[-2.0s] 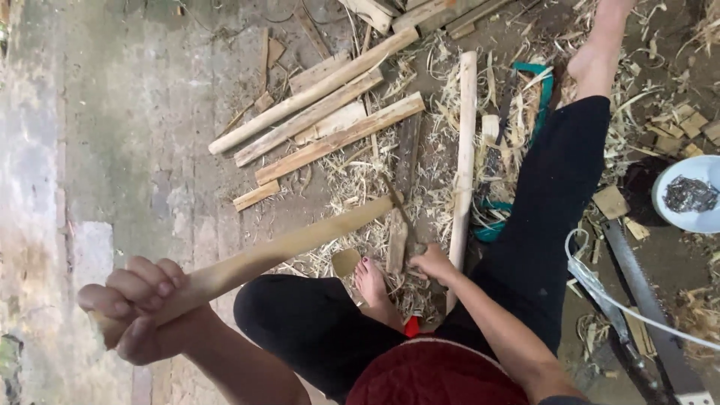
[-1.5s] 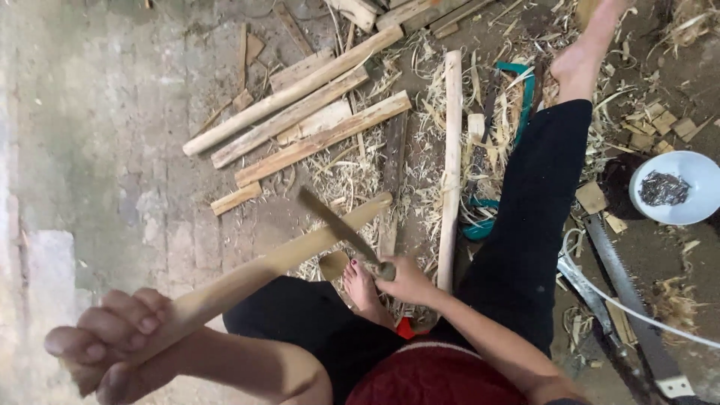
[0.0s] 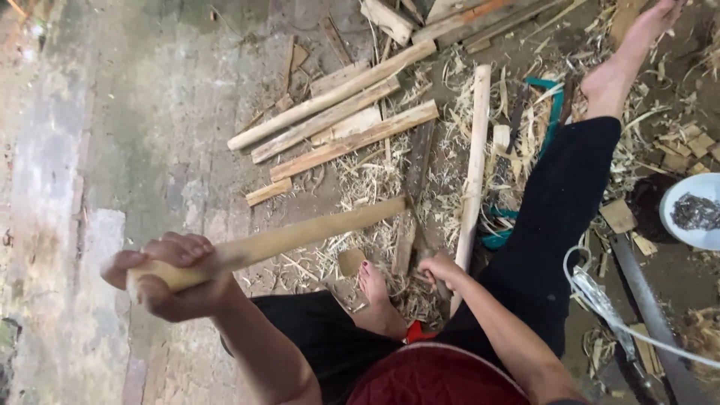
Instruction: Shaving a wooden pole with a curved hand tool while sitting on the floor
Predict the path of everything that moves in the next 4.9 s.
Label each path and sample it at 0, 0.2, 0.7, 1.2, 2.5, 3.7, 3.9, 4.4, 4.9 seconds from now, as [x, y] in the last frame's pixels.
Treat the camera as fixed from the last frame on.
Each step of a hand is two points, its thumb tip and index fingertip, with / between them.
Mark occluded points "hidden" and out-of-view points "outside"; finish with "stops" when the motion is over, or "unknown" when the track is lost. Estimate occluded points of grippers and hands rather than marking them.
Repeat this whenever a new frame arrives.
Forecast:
long shaved wooden pole: [276, 241] [276, 237] [282, 242] [285, 259] [287, 257] [310, 269] [310, 270] [299, 259] [292, 259]
straight broad-bladed knife: [420, 231] [352, 226] [313, 260] [324, 265] [351, 252] [396, 252] [345, 256] [404, 250] [346, 252]
left hand: [138, 281]/[141, 263] [133, 293]/[135, 264] [152, 295]/[155, 263] [190, 304]/[178, 276] [195, 279]/[181, 268] [237, 301]/[232, 290] [240, 299]/[230, 287] [212, 287]/[213, 267] [201, 289]/[192, 275]
right hand: [415, 270]/[422, 269] [389, 280]/[385, 264] [369, 304]/[358, 275] [383, 321]/[393, 318] [389, 324]/[399, 321] [407, 315]/[410, 314] [399, 327]/[397, 312] [410, 305]/[416, 301] [384, 314]/[381, 312]

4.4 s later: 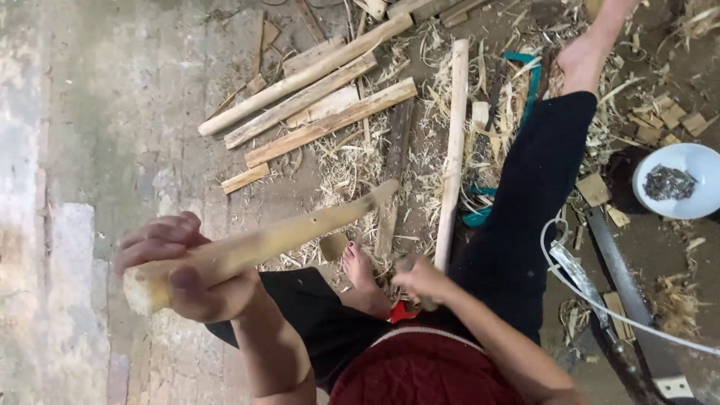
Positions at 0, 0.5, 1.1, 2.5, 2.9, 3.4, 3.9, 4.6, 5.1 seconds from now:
long shaved wooden pole: [270, 240] [265, 240] [269, 256] [239, 223] [238, 213] [250, 222] [244, 212] [237, 198] [245, 214]
straight broad-bladed knife: [388, 231] [329, 233] [336, 224] [320, 216] [316, 210] [390, 215] [397, 218] [388, 212] [397, 210]
left hand: [174, 271]/[175, 251] [166, 275]/[154, 260] [173, 293]/[163, 276] [110, 253]/[116, 229] [108, 233]/[122, 218] [130, 241]/[130, 226] [114, 225]/[102, 204] [94, 208]/[90, 181] [94, 231]/[107, 222]
right hand: [396, 285]/[401, 281] [368, 295]/[366, 292] [373, 292]/[380, 291] [362, 274]/[362, 272] [356, 263]/[355, 260] [391, 261]/[389, 253] [394, 252]/[395, 252] [383, 244]/[386, 244] [397, 238]/[401, 239]

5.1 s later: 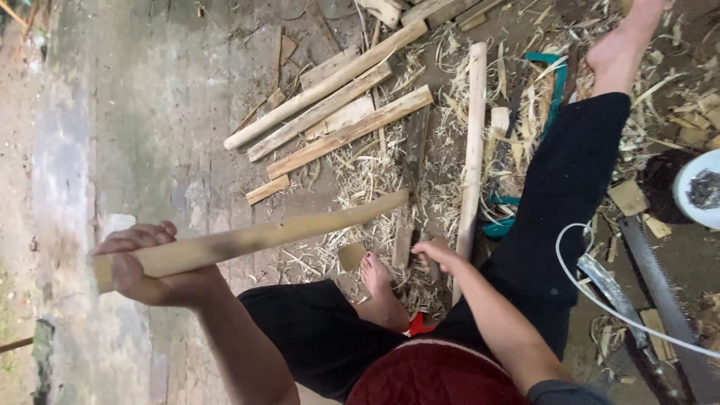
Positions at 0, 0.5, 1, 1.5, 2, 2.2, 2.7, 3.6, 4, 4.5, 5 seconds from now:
long shaved wooden pole: [261, 236] [267, 241] [261, 240] [263, 240] [276, 262] [275, 259] [275, 251] [264, 243] [262, 238] [271, 252] [285, 245]
straight broad-bladed knife: [416, 223] [341, 226] [341, 243] [350, 243] [357, 240] [344, 244] [354, 230] [408, 227] [394, 227] [334, 243] [339, 240]
left hand: [121, 257]/[133, 247] [117, 291]/[93, 257] [136, 261]/[99, 257] [165, 254]/[176, 234] [189, 271]/[199, 267] [194, 279]/[209, 265] [195, 270]/[185, 249] [158, 267]/[168, 251] [150, 249]/[88, 249] [184, 264]/[117, 283] [199, 258]/[151, 266]
right hand: [416, 252]/[420, 253] [379, 279]/[377, 258] [381, 288]/[380, 287] [390, 291]/[393, 288] [394, 287]/[393, 281] [393, 296]/[397, 290] [398, 291]/[399, 289] [409, 263]/[411, 257] [405, 260]/[402, 253] [381, 301]/[367, 273] [384, 301]/[377, 296]

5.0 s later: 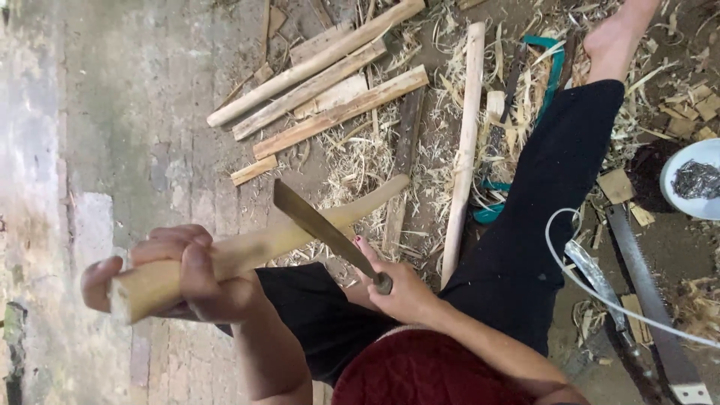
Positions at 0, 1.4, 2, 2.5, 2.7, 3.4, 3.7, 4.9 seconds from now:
long shaved wooden pole: [270, 242] [285, 250] [272, 254] [246, 229] [250, 232] [270, 255] [272, 262] hidden
straight broad-bladed knife: [328, 233] [325, 246] [338, 221] [360, 216] [413, 207] [367, 222] [410, 208] [424, 170]
curved sickle with long handle: [618, 315] [618, 315] [618, 315] [618, 315] [618, 315] [618, 315] [618, 315] [622, 340]
left hand: [177, 257]/[121, 268] [210, 257]/[145, 276] [185, 268]/[115, 288] [134, 239]/[54, 242] [140, 232]/[76, 235] [177, 283]/[100, 298] [182, 292]/[107, 309] unknown
right hand: [375, 294]/[367, 289] [382, 298]/[379, 293] [388, 278]/[383, 275] [396, 266]/[395, 258] [418, 249]/[421, 250] [388, 262]/[387, 253] [427, 252]/[422, 247] [599, 351]/[622, 348]

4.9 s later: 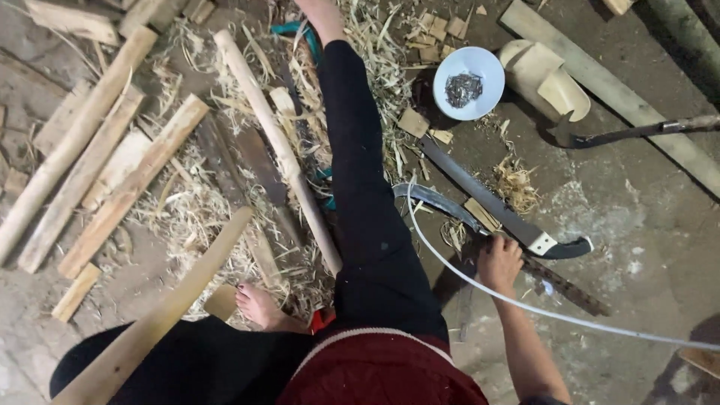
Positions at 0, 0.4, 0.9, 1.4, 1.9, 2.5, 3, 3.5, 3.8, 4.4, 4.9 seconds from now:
curved sickle with long handle: [489, 236] [490, 252] [511, 289] [392, 287] [230, 275] [221, 267] [221, 273] [239, 248] [218, 267] [181, 290] [229, 252]
right hand: [482, 254]/[494, 242] [495, 265]/[504, 255] [517, 341]/[529, 333] [426, 347]/[420, 325] [254, 288]/[267, 302] [230, 273]/[242, 271] [231, 274]/[239, 267] [239, 253]/[248, 248] [221, 261]/[229, 276] [192, 295]/[215, 303] [217, 256]/[236, 266]

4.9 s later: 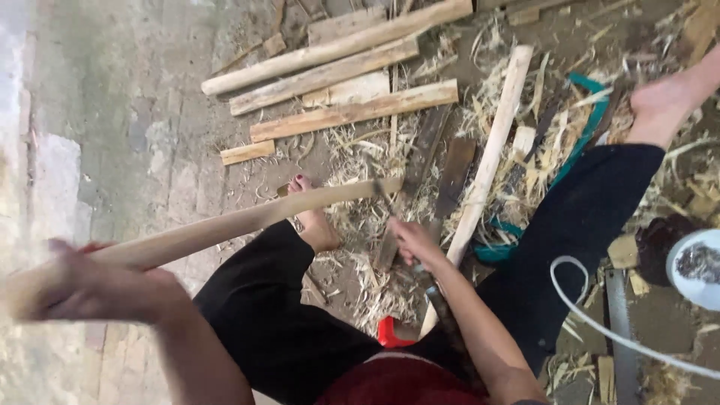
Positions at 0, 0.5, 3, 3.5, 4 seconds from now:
long shaved wooden pole: [202, 234] [205, 234] hidden hidden [223, 300]
curved sickle with long handle: [399, 225] [399, 234] [456, 224] [432, 196] [432, 197]
flat orange-tinted wooden slat: [354, 110] [354, 110] [330, 190] [323, 188] [323, 188]
left hand: [49, 246]/[22, 281] [57, 267]/[68, 238] unknown
right hand: [391, 222]/[397, 240] [399, 238]/[402, 254] [365, 204]/[364, 186] [410, 225]/[419, 201] [426, 215]/[441, 204]

